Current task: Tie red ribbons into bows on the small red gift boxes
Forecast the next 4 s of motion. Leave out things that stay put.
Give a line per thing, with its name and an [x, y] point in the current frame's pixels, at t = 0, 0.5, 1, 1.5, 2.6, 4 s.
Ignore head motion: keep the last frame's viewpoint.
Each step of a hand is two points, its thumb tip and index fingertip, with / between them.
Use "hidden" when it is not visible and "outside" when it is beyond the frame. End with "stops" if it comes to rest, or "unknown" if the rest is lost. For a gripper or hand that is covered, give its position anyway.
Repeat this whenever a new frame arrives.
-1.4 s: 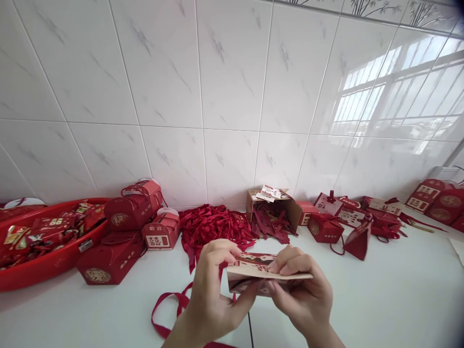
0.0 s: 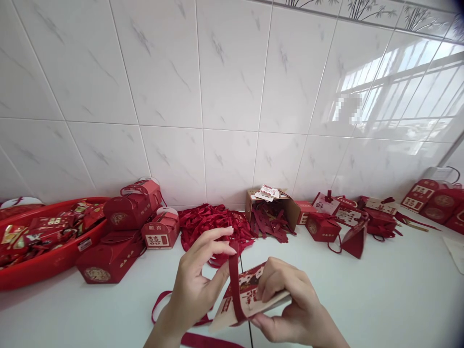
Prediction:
cartoon couple gift box with ribbon loop: [246, 295] [258, 281] [258, 281] [261, 278] [261, 273] [257, 273]
left hand: [229, 259]/[234, 256] [244, 267]/[243, 268] [242, 268]/[246, 266] [242, 273]/[251, 266] [239, 282]/[258, 278] [247, 293]/[254, 286]
right hand: [250, 318]/[266, 304] [254, 287]/[266, 284] [254, 283]/[267, 280] [252, 282]/[265, 277] [258, 278]/[266, 277] [264, 286]/[273, 288]

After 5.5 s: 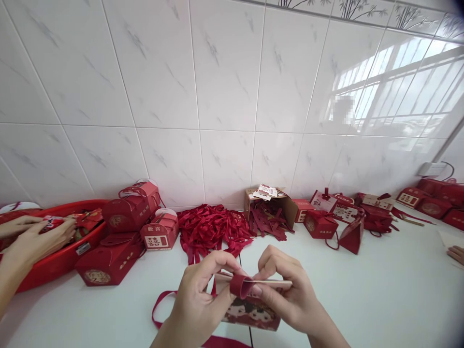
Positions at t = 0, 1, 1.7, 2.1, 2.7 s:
cartoon couple gift box with ribbon loop: [252, 300] [337, 196] hidden hidden hidden
left hand: [242, 281]/[242, 278] [196, 243]/[190, 224] [197, 268]/[189, 268] [198, 261]/[191, 267] [199, 253]/[195, 259]
right hand: [254, 288]/[260, 288] [347, 215]/[357, 207] [327, 216]/[322, 212] [324, 217]/[319, 214] [300, 224]/[296, 223]

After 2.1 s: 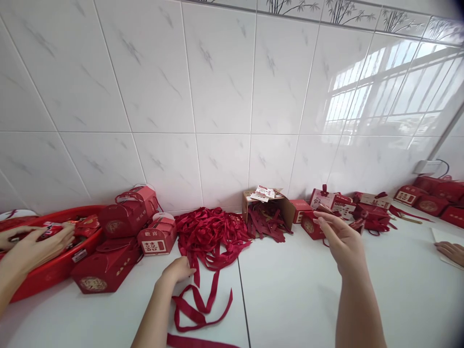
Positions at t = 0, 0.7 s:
left hand: [195, 266]/[188, 272] [196, 257]/[192, 263]
right hand: [318, 218]/[314, 215] [295, 225]/[291, 224]

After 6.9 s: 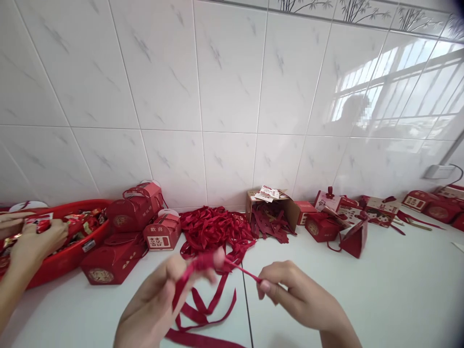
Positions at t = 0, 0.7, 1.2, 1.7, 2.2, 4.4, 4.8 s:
long red ribbon: [214, 261] [236, 264] [242, 290] [249, 320] [244, 321] [241, 245] [238, 229]
left hand: [183, 286]/[194, 304] [223, 260]/[219, 285] [247, 273]/[242, 294] [254, 295]/[243, 319] [253, 300]/[241, 321] [150, 256]/[160, 259] [136, 233]/[140, 233]
right hand: [260, 280]/[265, 301] [243, 286]/[250, 306] [252, 278]/[268, 294] [244, 315]/[254, 343] [240, 322]/outside [306, 247]/[302, 271] [350, 219]/[345, 229]

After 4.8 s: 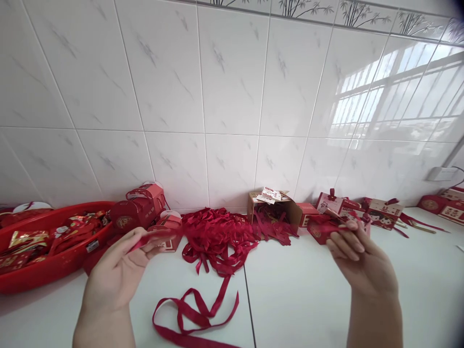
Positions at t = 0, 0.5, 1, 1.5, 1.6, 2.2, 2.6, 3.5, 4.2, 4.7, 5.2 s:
long red ribbon: [243, 230] [350, 284] [319, 276] [320, 271] [316, 270] [298, 277] [280, 285] [272, 290] [269, 293] [267, 293] [263, 298]
small red gift box with white flap: [167, 231] [167, 231] [169, 230] [169, 233] [167, 235] [185, 234] [221, 235] [237, 231] [237, 235] [237, 240] [233, 243]
left hand: [142, 234]/[145, 234] [166, 239]/[153, 232] [173, 238]/[156, 225] [170, 236]/[143, 231] [166, 235]/[139, 233] [168, 219]/[156, 210] [201, 222]/[191, 208] [223, 233]/[205, 208] [222, 227]/[219, 212] [226, 230]/[227, 223] [224, 228]/[224, 228]
right hand: [355, 221]/[350, 231] [400, 240]/[396, 240] [375, 226]/[368, 231] [364, 227]/[371, 226] [365, 229]/[375, 227] [317, 231]/[313, 229] [277, 244]/[279, 260] [270, 239]/[265, 246] [262, 247]/[252, 255] [259, 250]/[253, 263] [253, 255]/[247, 264]

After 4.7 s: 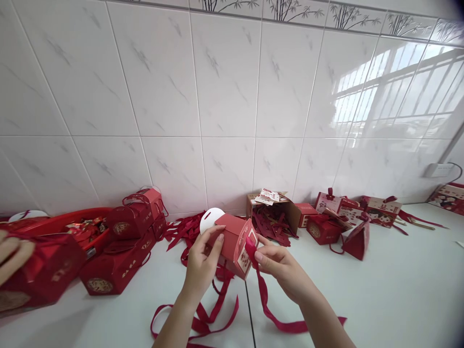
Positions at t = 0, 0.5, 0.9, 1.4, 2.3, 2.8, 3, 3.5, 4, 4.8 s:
long red ribbon: [264, 298] [260, 303] [258, 304] [270, 306] stops
small red gift box with white flap: [233, 244] [230, 248] [226, 250] [223, 250] [226, 251] stops
left hand: [223, 234]/[224, 227] [221, 232]/[221, 232] [221, 233]/[216, 229] [218, 232]/[209, 222] [222, 233]/[213, 224] [222, 233]/[213, 224] [222, 233]/[213, 224] [225, 235]/[218, 226] stops
right hand: [256, 254]/[250, 267] [250, 259]/[244, 269] [249, 261]/[245, 268] [253, 262]/[250, 268] [251, 265]/[249, 274] [252, 258]/[251, 269] [252, 258]/[251, 269] [251, 262]/[253, 269] [250, 260]/[255, 271] [251, 256]/[260, 267]

